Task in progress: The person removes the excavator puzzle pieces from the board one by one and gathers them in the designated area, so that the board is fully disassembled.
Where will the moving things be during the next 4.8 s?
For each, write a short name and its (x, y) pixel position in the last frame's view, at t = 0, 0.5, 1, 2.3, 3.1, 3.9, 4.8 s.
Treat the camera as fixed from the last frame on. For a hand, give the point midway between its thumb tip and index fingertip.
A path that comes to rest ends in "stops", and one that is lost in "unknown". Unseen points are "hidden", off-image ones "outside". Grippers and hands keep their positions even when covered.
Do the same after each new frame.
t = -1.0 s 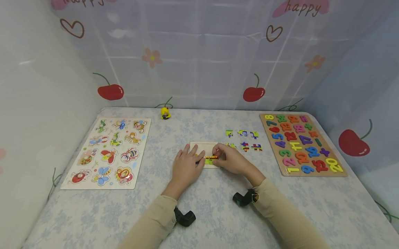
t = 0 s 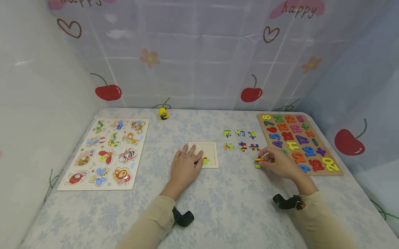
lime green jigsaw piece with dark marks: (206, 161) (206, 161) (206, 161) (206, 161) (202, 161) (235, 161) (245, 161)
right hand: (260, 160) (262, 160) (262, 160) (219, 157) (207, 162) (240, 160) (250, 161)

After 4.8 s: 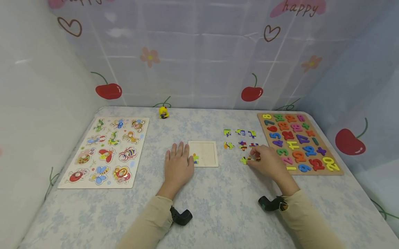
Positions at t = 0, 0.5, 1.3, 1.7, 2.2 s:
right hand: (250, 160) (238, 154) (204, 155) (196, 158) (197, 155)

